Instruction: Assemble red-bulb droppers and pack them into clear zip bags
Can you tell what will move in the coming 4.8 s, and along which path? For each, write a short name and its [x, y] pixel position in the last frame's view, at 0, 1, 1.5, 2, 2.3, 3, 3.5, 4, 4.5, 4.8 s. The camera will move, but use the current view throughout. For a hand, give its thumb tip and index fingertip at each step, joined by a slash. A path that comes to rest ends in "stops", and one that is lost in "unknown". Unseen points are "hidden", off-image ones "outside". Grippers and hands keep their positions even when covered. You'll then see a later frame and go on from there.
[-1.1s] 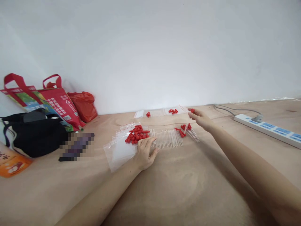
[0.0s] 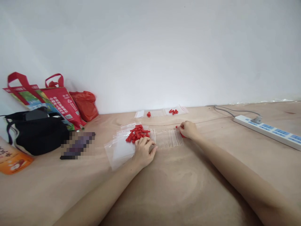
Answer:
red rubber bulb: [182, 134] [178, 139] [172, 146] [171, 145] [171, 147] [170, 149] [170, 151] [168, 152] [176, 129] [191, 120]
clear glass dropper tube: hidden [160, 134] [162, 147] [163, 147] [162, 147] [163, 149] [163, 151] [163, 152] [166, 137] [194, 131]
left hand: [155, 147]/[154, 146] [160, 133]/[159, 134] [158, 148]/[162, 148] [158, 148]/[162, 148] [159, 149]/[162, 149] [158, 150]/[165, 150] [158, 152]/[164, 152] [159, 153]/[164, 154] [160, 148]/[160, 140] [160, 149]/[160, 146]
right hand: [179, 127]/[181, 129] [177, 140]/[183, 142] [171, 148]/[168, 148] [171, 148]/[168, 147] [171, 149]/[166, 148] [169, 152]/[166, 152] [168, 154]/[167, 153] [166, 155]/[165, 155] [172, 131]/[170, 127] [190, 121]/[188, 116]

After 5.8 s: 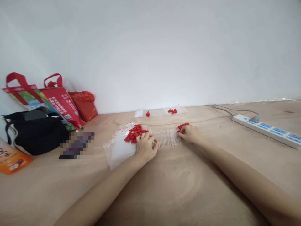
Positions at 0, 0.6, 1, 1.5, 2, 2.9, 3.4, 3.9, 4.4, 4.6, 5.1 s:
red rubber bulb: [180, 132] [184, 133] [183, 133] [168, 143] [167, 144] [167, 148] [165, 145] [193, 117] [186, 122] [187, 121] hidden
clear glass dropper tube: hidden hidden [168, 130] [159, 145] [159, 145] [160, 148] [159, 146] [193, 127] [192, 133] [193, 133] hidden
left hand: [157, 143]/[157, 143] [173, 135]/[168, 134] [168, 132]/[166, 132] [155, 145]/[157, 145] [156, 146]/[159, 146] [157, 149]/[161, 150] [159, 148]/[161, 148] [157, 147]/[158, 139] [157, 148]/[159, 145] [157, 148]/[159, 145] [170, 137]/[167, 137]
right hand: [179, 133]/[182, 136] [184, 128]/[185, 132] [179, 130]/[180, 130] [166, 146]/[163, 144] [166, 147]/[162, 146] [165, 151]/[162, 150] [163, 149]/[160, 148] [192, 112]/[191, 112] [182, 121]/[185, 123] [184, 120]/[186, 122] [182, 133]/[186, 133]

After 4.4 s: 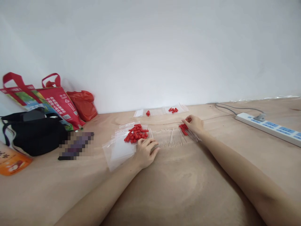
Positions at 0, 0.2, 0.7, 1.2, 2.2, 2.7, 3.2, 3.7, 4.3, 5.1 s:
red rubber bulb: hidden hidden [185, 132] [186, 131] [167, 145] [168, 148] [169, 150] [167, 150] [186, 115] [185, 128]
clear glass dropper tube: hidden hidden hidden hidden [159, 145] [161, 149] [161, 149] [160, 150] [181, 128] hidden
left hand: [158, 148]/[160, 145] [158, 148]/[159, 146] [171, 137]/[167, 137] [173, 132]/[171, 132] [154, 147]/[159, 145] [153, 149]/[161, 149] [154, 150]/[161, 151] [155, 151]/[161, 151] [158, 149]/[159, 140] [158, 150]/[158, 147]
right hand: [183, 120]/[186, 122] [185, 120]/[188, 121] [183, 132]/[187, 132] [186, 131]/[188, 133] [168, 148]/[164, 146] [168, 149]/[164, 150] [167, 152]/[164, 152] [164, 153]/[161, 152] [183, 116]/[180, 112] [181, 132]/[185, 134]

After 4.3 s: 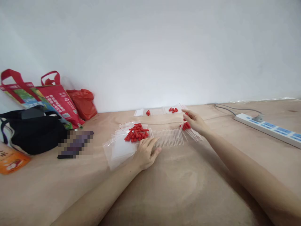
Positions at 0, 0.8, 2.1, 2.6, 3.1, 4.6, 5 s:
red rubber bulb: [187, 114] [185, 127] hidden hidden hidden hidden hidden
red rubber bulb: hidden hidden [155, 142] [156, 144] [157, 149] [185, 120] [184, 125]
clear glass dropper tube: hidden hidden [168, 140] [165, 144] [165, 149] [190, 128] hidden
left hand: [159, 149]/[160, 139] [159, 149]/[158, 146] [157, 142]/[157, 139] [158, 145]/[159, 145] [160, 149]/[160, 150] [154, 145]/[156, 139] [152, 143]/[152, 141]
right hand: [184, 116]/[181, 112] [181, 132]/[185, 133] [174, 143]/[172, 143] [171, 147]/[170, 148] [171, 149]/[171, 151] [189, 127]/[189, 126] [187, 129]/[189, 130]

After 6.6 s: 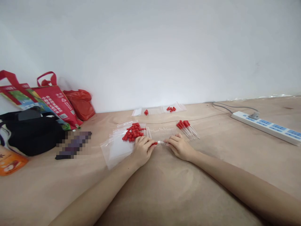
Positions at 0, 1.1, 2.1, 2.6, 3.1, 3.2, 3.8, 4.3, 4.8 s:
red rubber bulb: [154, 144] [156, 147] [177, 123] [175, 126] stops
clear glass dropper tube: [163, 143] [162, 147] [181, 130] hidden hidden hidden hidden hidden hidden
red rubber bulb: hidden hidden hidden hidden [142, 135] [147, 136] [156, 148] [153, 143] [154, 147]
clear glass dropper tube: hidden hidden hidden hidden hidden hidden [165, 139] [162, 144] [162, 147]
left hand: [155, 145]/[156, 144] [158, 148]/[158, 150] [145, 138]/[143, 136] [144, 137]/[141, 134] [144, 136]/[141, 138] [146, 138]/[144, 139] [157, 148]/[157, 148] [155, 144]/[156, 144] [156, 147]/[157, 149]
right hand: [167, 145]/[164, 143] [167, 148]/[165, 150] [181, 128]/[180, 128] [178, 131]/[180, 134] [177, 134]/[179, 138] [177, 134]/[179, 138] [170, 142]/[167, 141] [168, 146]/[164, 146] [169, 147]/[163, 148]

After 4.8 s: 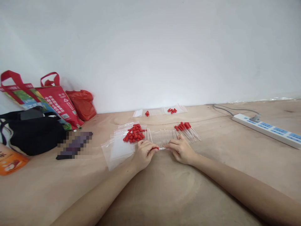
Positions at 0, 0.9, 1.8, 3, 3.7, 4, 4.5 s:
red rubber bulb: [156, 148] [156, 147] [178, 129] hidden hidden hidden hidden
red rubber bulb: hidden hidden [141, 136] [158, 146] [159, 150] [160, 152] [158, 149]
left hand: [157, 148]/[158, 150] [158, 149]/[159, 147] [143, 136]/[141, 137] [159, 148]/[158, 148] [161, 150]/[162, 153] [162, 152]/[162, 155] [159, 149]/[160, 148]
right hand: [170, 148]/[164, 149] [165, 148]/[166, 150] [178, 133]/[180, 136] [173, 149]/[168, 148] [172, 151]/[167, 152] [171, 152]/[167, 154] [166, 151]/[165, 152]

